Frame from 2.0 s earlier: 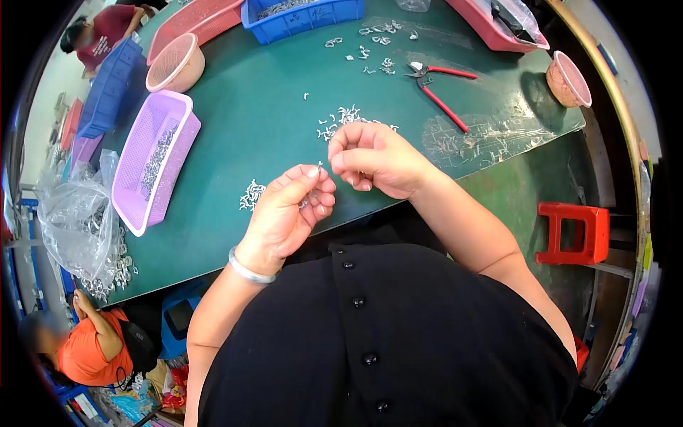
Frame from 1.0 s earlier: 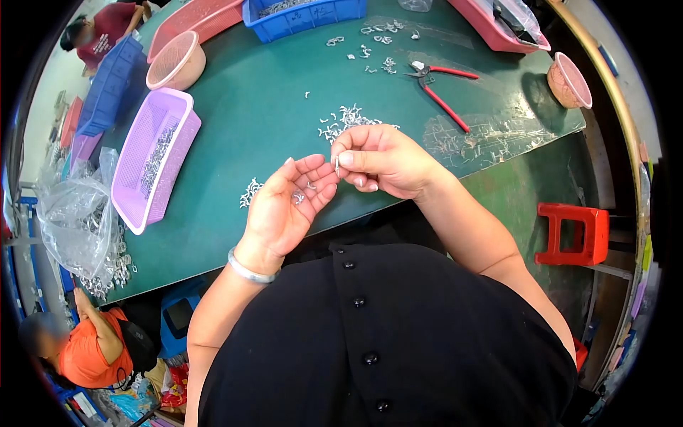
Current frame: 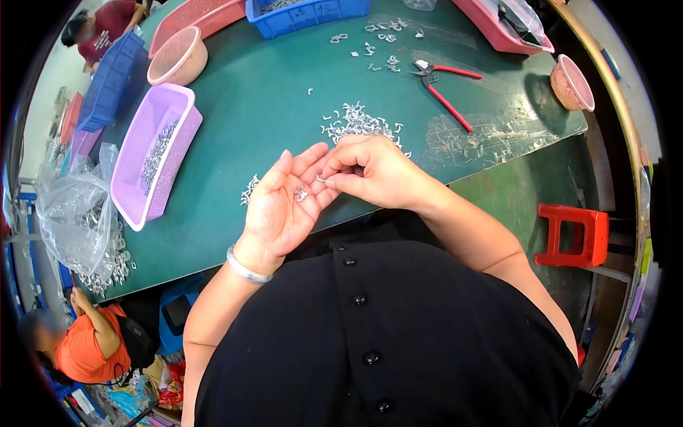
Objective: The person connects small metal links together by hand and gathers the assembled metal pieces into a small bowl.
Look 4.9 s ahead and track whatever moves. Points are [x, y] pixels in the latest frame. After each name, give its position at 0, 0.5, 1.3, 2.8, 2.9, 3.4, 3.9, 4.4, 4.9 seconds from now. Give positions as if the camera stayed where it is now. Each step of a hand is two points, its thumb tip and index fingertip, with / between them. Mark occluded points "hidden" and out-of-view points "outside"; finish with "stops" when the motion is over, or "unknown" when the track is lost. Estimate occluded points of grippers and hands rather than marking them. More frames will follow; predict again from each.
left hand: [286, 152]/[328, 147] [287, 152]/[328, 147] [276, 150]/[322, 144] [273, 150]/[325, 146] [273, 149]/[327, 144] [274, 151]/[326, 147] [277, 149]/[325, 148] [279, 151]/[328, 149] [310, 167]/[319, 179]
right hand: [337, 182]/[329, 176] [332, 179]/[326, 175] [351, 148]/[347, 150] [349, 145]/[341, 135] [335, 177]/[320, 170] [328, 182]/[319, 185] [329, 167]/[322, 175] [328, 158]/[323, 167] [327, 160]/[322, 167]

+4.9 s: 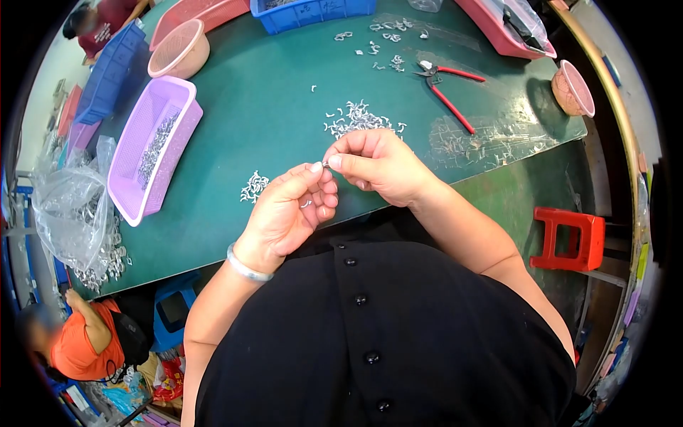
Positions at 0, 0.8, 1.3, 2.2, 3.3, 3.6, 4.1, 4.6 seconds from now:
small bunch of silver metal links: [254, 188] [254, 188] [254, 188] [254, 188] [238, 233] [240, 252] [244, 278] [232, 283]
left hand: [314, 164]/[323, 176] [272, 145]/[332, 145] [269, 147]/[331, 148] [179, 219]/[206, 203] [241, 242]/[262, 233] [244, 246]/[253, 236] [236, 256]/[250, 261] [225, 260]/[239, 263]
right hand: [333, 158]/[326, 164] [324, 183]/[317, 182] [323, 201]/[314, 197] [111, 134]/[116, 130] [243, 233]/[234, 226] [248, 276]/[241, 269] [316, 84]/[309, 83] [311, 88]/[311, 86]

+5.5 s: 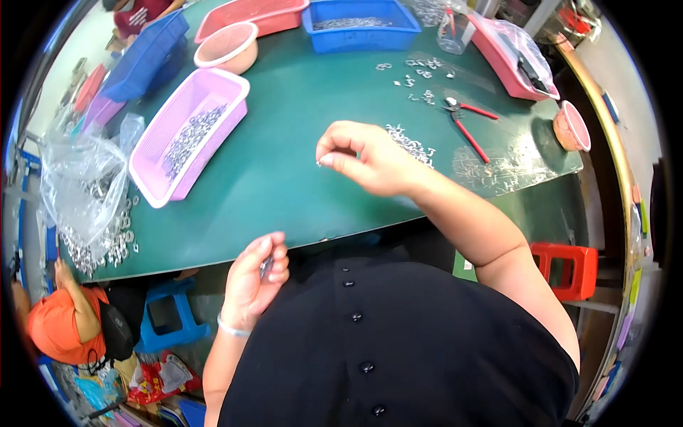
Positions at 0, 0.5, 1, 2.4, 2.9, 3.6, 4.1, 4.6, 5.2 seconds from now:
small bunch of silver metal links: [266, 267] [282, 233] [282, 232] hidden hidden [284, 221] [286, 225] stops
curved silver metal link: [319, 163] [288, 201] [287, 196] [297, 203] [301, 203] hidden hidden hidden hidden
left hand: [266, 239]/[280, 239] [286, 200]/[296, 206] [288, 200]/[299, 204] [296, 205]/[302, 208] [295, 205]/[304, 205] [256, 190]/[302, 179] [276, 194]/[310, 193] [294, 199]/[308, 208] [294, 200]/[305, 205]
right hand: [326, 161]/[326, 160] [306, 198]/[304, 195] [308, 195]/[302, 196] [311, 204]/[306, 203] [316, 204]/[313, 201] [314, 197]/[309, 192] [309, 189]/[308, 197] [311, 190]/[310, 197] [313, 202]/[311, 203]

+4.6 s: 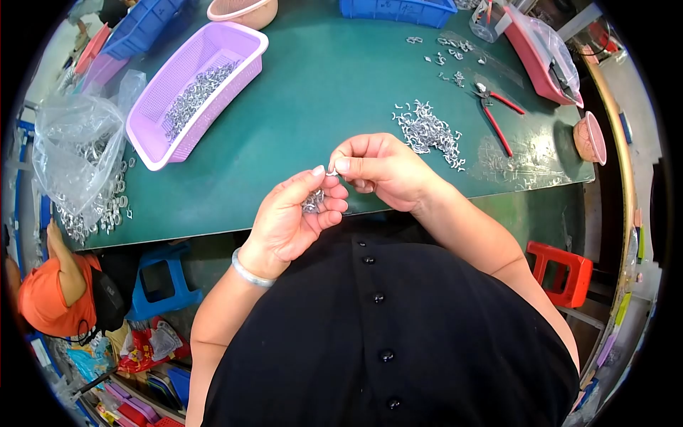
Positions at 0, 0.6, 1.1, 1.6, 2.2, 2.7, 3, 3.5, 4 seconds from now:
left hand: [315, 168]/[329, 180] [315, 170]/[326, 176] [312, 167]/[329, 174] [315, 173]/[330, 174] [281, 159]/[327, 155] [287, 158]/[330, 156] [311, 172]/[331, 174] stops
right hand: [337, 161]/[335, 168] [337, 174]/[333, 174] [339, 171]/[333, 170] [341, 172]/[332, 167] [338, 180]/[331, 178] [333, 184]/[331, 180] [336, 176]/[337, 175] [339, 173]/[333, 171] [339, 167]/[334, 170]

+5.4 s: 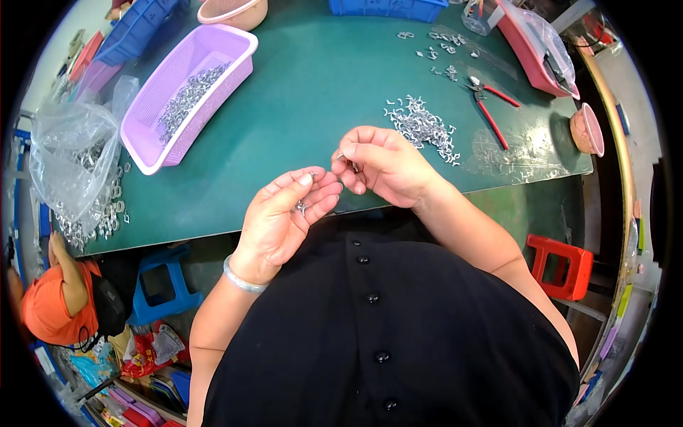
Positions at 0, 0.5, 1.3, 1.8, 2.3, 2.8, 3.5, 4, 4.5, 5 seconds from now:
left hand: [305, 174]/[320, 172] [310, 176]/[326, 170] [267, 155]/[324, 154] [302, 170]/[320, 175] [306, 173]/[314, 179] [289, 164]/[318, 173] [283, 158]/[326, 158] [284, 158]/[329, 156] [290, 159]/[326, 159] [319, 174]/[325, 182]
right hand: [347, 147]/[342, 154] [329, 175]/[326, 172] [325, 186]/[320, 178] [327, 172]/[324, 176] [327, 170]/[322, 174] [334, 166]/[332, 167] [328, 188]/[321, 181] [331, 189]/[326, 181] [333, 180]/[334, 173] [334, 171]/[329, 170]

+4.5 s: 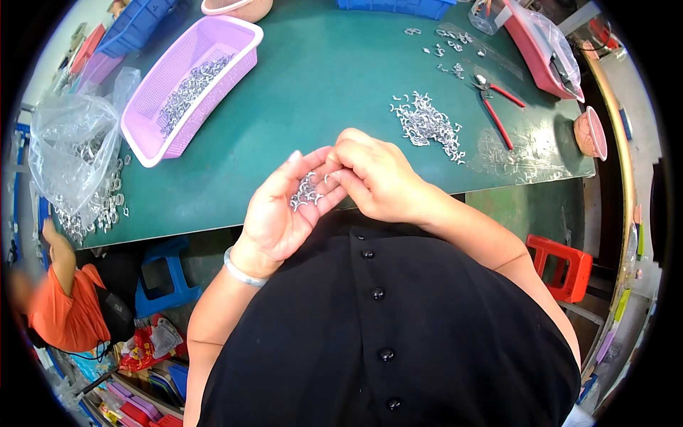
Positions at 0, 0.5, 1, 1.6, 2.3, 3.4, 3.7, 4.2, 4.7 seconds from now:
small bunch of silver metal links: [305, 191] [318, 202] [271, 185] [283, 196] [305, 193] [310, 173] [312, 182] [319, 184] [320, 186]
curved silver metal link: [327, 177] [324, 186] [322, 193] [318, 179] [325, 171] hidden hidden hidden hidden
left hand: [296, 152]/[332, 154] [324, 169]/[330, 177] [266, 153]/[280, 159] [286, 166]/[293, 172] [315, 163]/[322, 171] [289, 135]/[330, 135] [314, 151]/[330, 158] [324, 153]/[330, 163] [325, 152]/[332, 164]
right hand: [339, 175]/[340, 168] [340, 166]/[335, 165] [338, 187]/[330, 180] [323, 173]/[325, 175] [332, 159]/[329, 171] [335, 170]/[332, 168] [339, 158]/[338, 161] stops

